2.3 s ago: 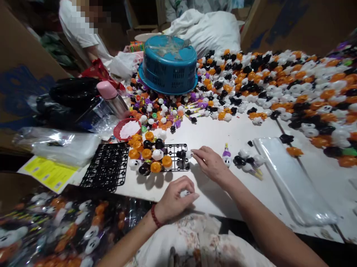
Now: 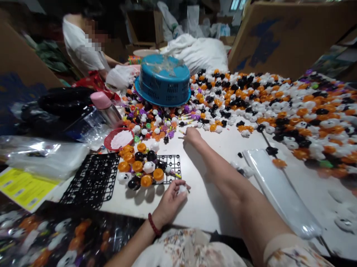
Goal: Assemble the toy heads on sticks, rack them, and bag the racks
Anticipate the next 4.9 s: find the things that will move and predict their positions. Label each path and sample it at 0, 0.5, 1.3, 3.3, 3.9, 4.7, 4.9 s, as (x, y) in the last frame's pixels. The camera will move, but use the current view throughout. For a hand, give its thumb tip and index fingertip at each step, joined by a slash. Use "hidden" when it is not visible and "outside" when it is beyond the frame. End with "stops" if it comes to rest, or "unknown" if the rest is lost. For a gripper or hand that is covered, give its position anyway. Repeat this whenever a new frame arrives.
white ghost head: (182, 190) (186, 195) (191, 198) hidden hidden hidden hidden
stick with black collar: (182, 134) (201, 186) (214, 199) (207, 199) (210, 183) (217, 171) (217, 171)
left hand: (186, 192)/(186, 186) (184, 187)/(186, 189) (190, 189)/(194, 194) (137, 221)/(143, 220) (175, 210)/(179, 208) (154, 185)/(163, 175) (155, 188)/(165, 178)
right hand: (184, 137)/(186, 135) (198, 185)/(199, 183) (205, 195)/(208, 194) (205, 195)/(201, 187) (209, 188)/(201, 174) (176, 174)/(176, 175) (174, 172)/(173, 171)

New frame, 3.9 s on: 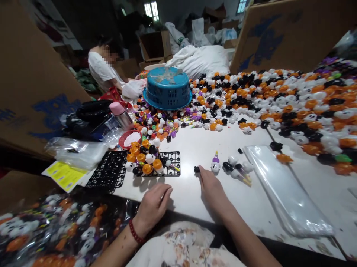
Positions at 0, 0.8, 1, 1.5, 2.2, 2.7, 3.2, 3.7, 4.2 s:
white-headed toy with black collar: (170, 164) (169, 166) (168, 165) (157, 163) hidden hidden hidden hidden hidden
stick with black collar: (197, 170) (207, 162) stops
ghost toy with purple collar: (215, 165) (215, 165) (215, 165) (215, 165) (215, 165) (214, 159) (173, 157) (167, 159) (164, 159)
left hand: (169, 193)/(172, 192) (152, 172)/(160, 164) (152, 174)/(160, 166) (151, 172)/(158, 167) (154, 170)/(159, 164) (153, 171)/(159, 165) (152, 172)/(158, 166) (152, 172)/(159, 166) (155, 169)/(162, 160)
right hand: (204, 180)/(197, 167) (174, 166)/(174, 168) (171, 163)/(170, 163) (156, 158)/(158, 164) (175, 162)/(172, 163) (221, 154)/(218, 155) (165, 164)/(166, 164) (163, 169)/(163, 168) (162, 168)/(160, 166)

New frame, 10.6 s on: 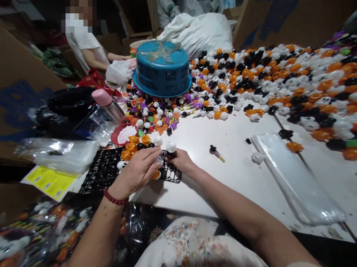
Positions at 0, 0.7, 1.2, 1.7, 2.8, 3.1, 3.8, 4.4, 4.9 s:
stick with black collar: (216, 153) (216, 153) (216, 153) (216, 153) (217, 149) (211, 159) (215, 184) (212, 180) (213, 177)
white-headed stick toy: (171, 148) (167, 149) (165, 150) (158, 152) (161, 150) stops
white ghost head: (257, 158) (257, 158) (257, 158) (257, 158) (198, 170) (195, 173) (202, 183) (205, 181) (215, 176)
left hand: (159, 164)/(164, 152) (157, 163)/(162, 149) (156, 163)/(161, 149) (159, 163)/(165, 146) (205, 164)/(201, 160) (197, 166)/(198, 169) (203, 172)/(205, 180) (209, 169)/(207, 179) unknown
right hand: (166, 159)/(166, 157) (165, 159)/(163, 157) (165, 160)/(161, 158) (165, 161)/(160, 158) (214, 155)/(212, 144) (210, 164)/(207, 157) (217, 189)/(210, 181) (211, 185)/(209, 179) (215, 181)/(215, 182)

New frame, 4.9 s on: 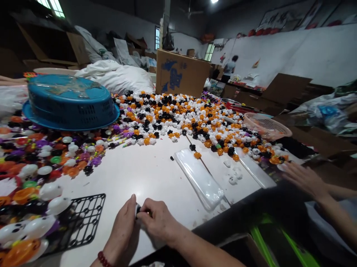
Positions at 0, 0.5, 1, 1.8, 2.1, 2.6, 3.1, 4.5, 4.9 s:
stick with black collar: (140, 211) (161, 196) stops
white ghost head: (139, 210) (149, 201) stops
orange pumpkin head: (197, 155) (194, 155) (138, 170) (131, 165) (135, 167) (136, 172) hidden (153, 181) (153, 181)
green stick with white collar: hidden hidden hidden (144, 148) (150, 156) (150, 167) hidden (160, 173) (160, 173)
stick with black collar: hidden hidden hidden hidden hidden hidden hidden (128, 146) (141, 153)
right hand: (140, 216)/(140, 217) (196, 154)/(192, 154) (139, 167)/(135, 166) (130, 148)/(135, 151) (135, 156)/(141, 157) (133, 167)/(140, 167) (135, 150)/(138, 150) (124, 154)/(126, 156) (139, 158)/(141, 160)

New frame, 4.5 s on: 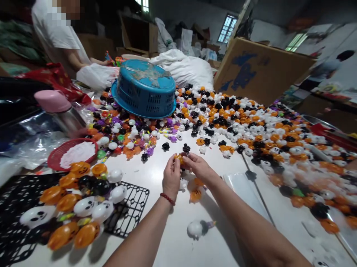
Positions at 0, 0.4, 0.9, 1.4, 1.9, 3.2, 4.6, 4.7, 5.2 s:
black grid rack holding toys: (110, 207) (110, 207) (110, 207) (110, 207) (110, 207) (107, 217) (113, 210) stops
orange pumpkin head: (195, 196) (195, 196) (195, 196) (195, 196) (195, 196) (195, 196) (157, 163) (157, 161) (147, 162)
green stick with white collar: (204, 188) (204, 188) (204, 188) (204, 188) (204, 188) (204, 188) (155, 173) (156, 171) (155, 165)
orange pumpkin head: (179, 159) (179, 163) (185, 170) (191, 175) (186, 177) hidden (128, 209) stops
stick with black collar: (186, 149) (197, 162) (200, 168) (201, 175) (191, 181) (123, 191) (141, 194) (141, 194) hidden
left hand: (180, 159)/(179, 156) (178, 157)/(178, 158) (184, 160)/(185, 166) (191, 164)/(193, 173) (187, 163)/(188, 173) (109, 207)/(121, 187) (123, 203)/(128, 198) (122, 204)/(128, 197) (120, 192)/(128, 186)
right hand: (182, 158)/(179, 158) (195, 168)/(194, 169) (202, 171)/(198, 166) (201, 176)/(197, 174) (192, 178)/(187, 179) (126, 182)/(123, 181) (146, 184)/(150, 180) (147, 181)/(150, 178) (154, 174)/(156, 170)

